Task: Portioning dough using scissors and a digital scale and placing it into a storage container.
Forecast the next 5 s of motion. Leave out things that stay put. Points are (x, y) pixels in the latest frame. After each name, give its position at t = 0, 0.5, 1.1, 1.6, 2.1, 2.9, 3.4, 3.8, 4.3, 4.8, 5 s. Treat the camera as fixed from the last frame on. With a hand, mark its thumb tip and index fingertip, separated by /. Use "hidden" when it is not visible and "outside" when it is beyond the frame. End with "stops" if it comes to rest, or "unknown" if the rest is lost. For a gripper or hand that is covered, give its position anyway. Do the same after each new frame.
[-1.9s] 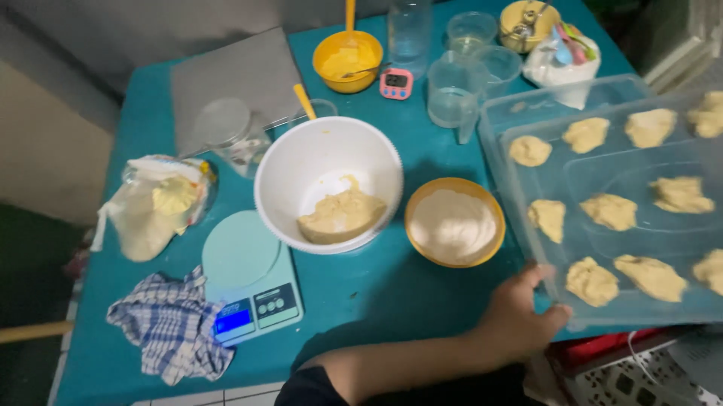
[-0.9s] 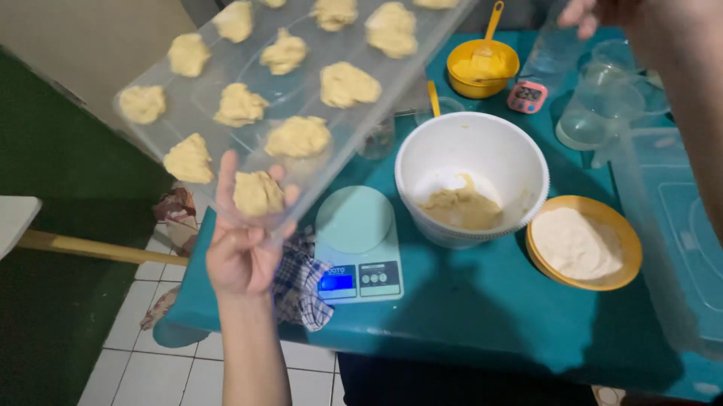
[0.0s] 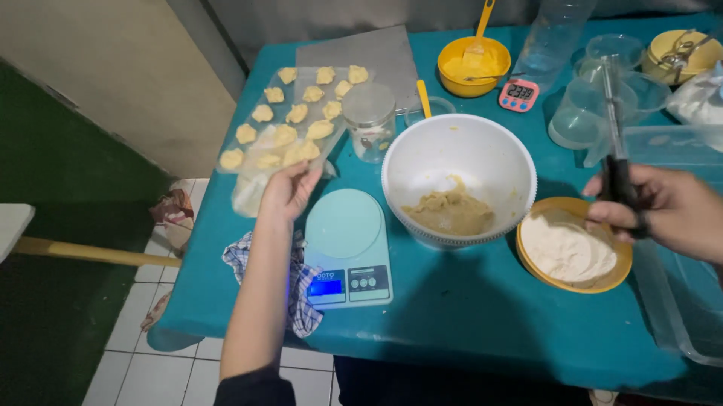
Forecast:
black-handled scissors: (617, 158) (587, 188) (534, 185) (485, 190) (491, 178) (470, 177) (542, 175) (547, 167) (540, 182) (477, 180) (510, 164)
small piece of dough: hidden hidden hidden (446, 196) (448, 182) (420, 146) (353, 217) stops
left hand: (302, 162)/(309, 159) (447, 211)/(451, 184) (431, 215)/(431, 206) (430, 210)/(435, 193) (443, 192)/(444, 181) (404, 155)/(387, 79) (345, 209)/(348, 205) (358, 204)/(357, 186) (446, 214)/(440, 202) (435, 179)/(428, 172) (383, 182)/(373, 165)
right hand: (598, 201)/(595, 191) (635, 222)/(620, 185) (588, 203)/(556, 146) (519, 190)/(502, 180) (532, 204)/(513, 157) (503, 194)/(495, 172) (585, 202)/(571, 172) (598, 199)/(581, 159) (597, 208)/(578, 159) (514, 188)/(499, 166) (558, 181)/(540, 155)

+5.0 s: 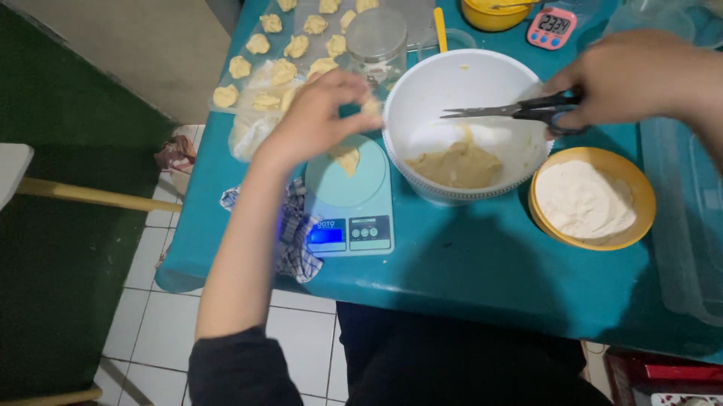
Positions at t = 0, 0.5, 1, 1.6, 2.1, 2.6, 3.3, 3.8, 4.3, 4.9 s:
black-handled scissors: (519, 111) (499, 142) (502, 172) (504, 185) (501, 188) (445, 238) (381, 220) (466, 230) (545, 143) (485, 136)
small piece of dough: (346, 158) (341, 164) (326, 147) (341, 161) (341, 165) (341, 165) (338, 168) (343, 173) stops
left hand: (377, 129)/(367, 111) (340, 173)/(337, 159) (333, 150)/(307, 92) (317, 134)/(333, 147) (336, 153)/(340, 146) (318, 154)/(315, 142) (332, 163)/(323, 152) (359, 141)/(351, 125) (441, 154)/(440, 142) (427, 131)/(421, 125)
right hand: (570, 128)/(554, 100) (554, 175)/(522, 136) (534, 212)/(513, 171) (529, 218)/(514, 183) (517, 234)/(510, 189) (455, 276)/(439, 250) (407, 228)/(382, 248) (474, 262)/(449, 220) (596, 180)/(591, 124) (521, 141)/(510, 126)

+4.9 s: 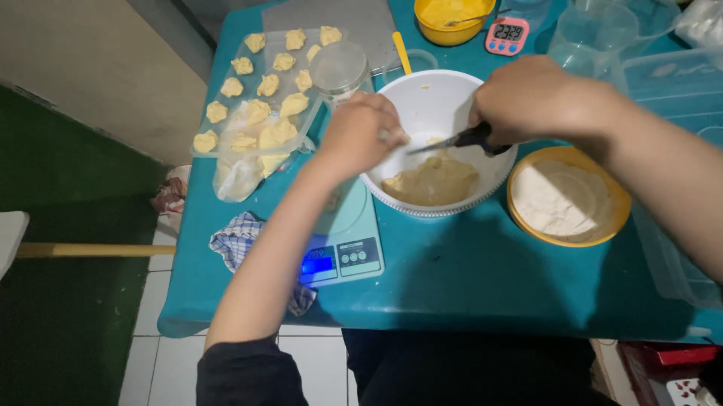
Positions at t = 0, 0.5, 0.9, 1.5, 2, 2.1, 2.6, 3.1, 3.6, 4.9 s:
black-handled scissors: (461, 140) (442, 132) (411, 135) (414, 126) (414, 129) (414, 127) (415, 130) (419, 126) (400, 132) (675, 37)
small piece of dough: (333, 201) (324, 187) (307, 170) (321, 179) (327, 185) (319, 183) (319, 183) (317, 182) (365, 165) (650, 98)
left hand: (403, 141)/(397, 135) (323, 201)/(314, 189) (313, 180)/(296, 153) (324, 175)/(296, 134) (308, 166)/(321, 169) (306, 167)/(323, 169) (297, 172)/(291, 156) (321, 192)/(304, 179) (354, 167)/(343, 163) (437, 135)/(427, 114)
right hand: (497, 141)/(484, 126) (487, 147)/(464, 117) (443, 161)/(424, 128) (445, 158)/(427, 126) (449, 154)/(426, 126) (447, 155)/(426, 127) (449, 157)/(428, 127) (446, 158)/(433, 128) (410, 182)/(410, 127) (656, 76)/(695, 47)

